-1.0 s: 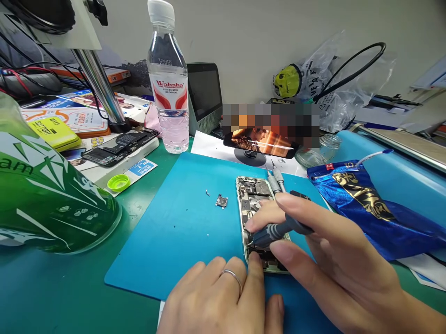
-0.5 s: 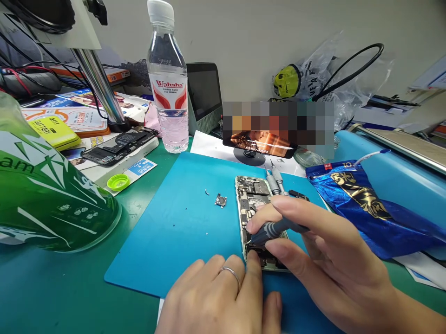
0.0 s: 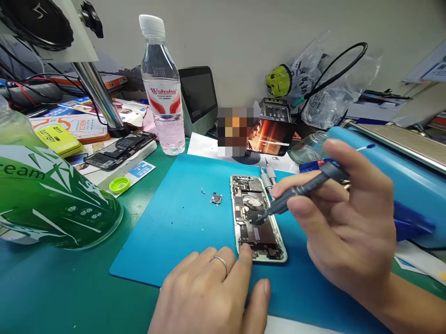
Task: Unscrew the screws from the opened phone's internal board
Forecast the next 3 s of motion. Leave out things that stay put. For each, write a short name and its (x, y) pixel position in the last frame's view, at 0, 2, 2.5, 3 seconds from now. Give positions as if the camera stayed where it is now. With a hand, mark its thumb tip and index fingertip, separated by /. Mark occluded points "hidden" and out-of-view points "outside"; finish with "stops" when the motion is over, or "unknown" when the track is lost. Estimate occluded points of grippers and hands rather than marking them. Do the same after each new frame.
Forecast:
dark gray precision screwdriver: (300, 192) (360, 147) (320, 230) (329, 248)
right hand: (283, 197)/(328, 142) (318, 158)/(315, 137) (321, 229)/(308, 244) (319, 222)/(299, 218)

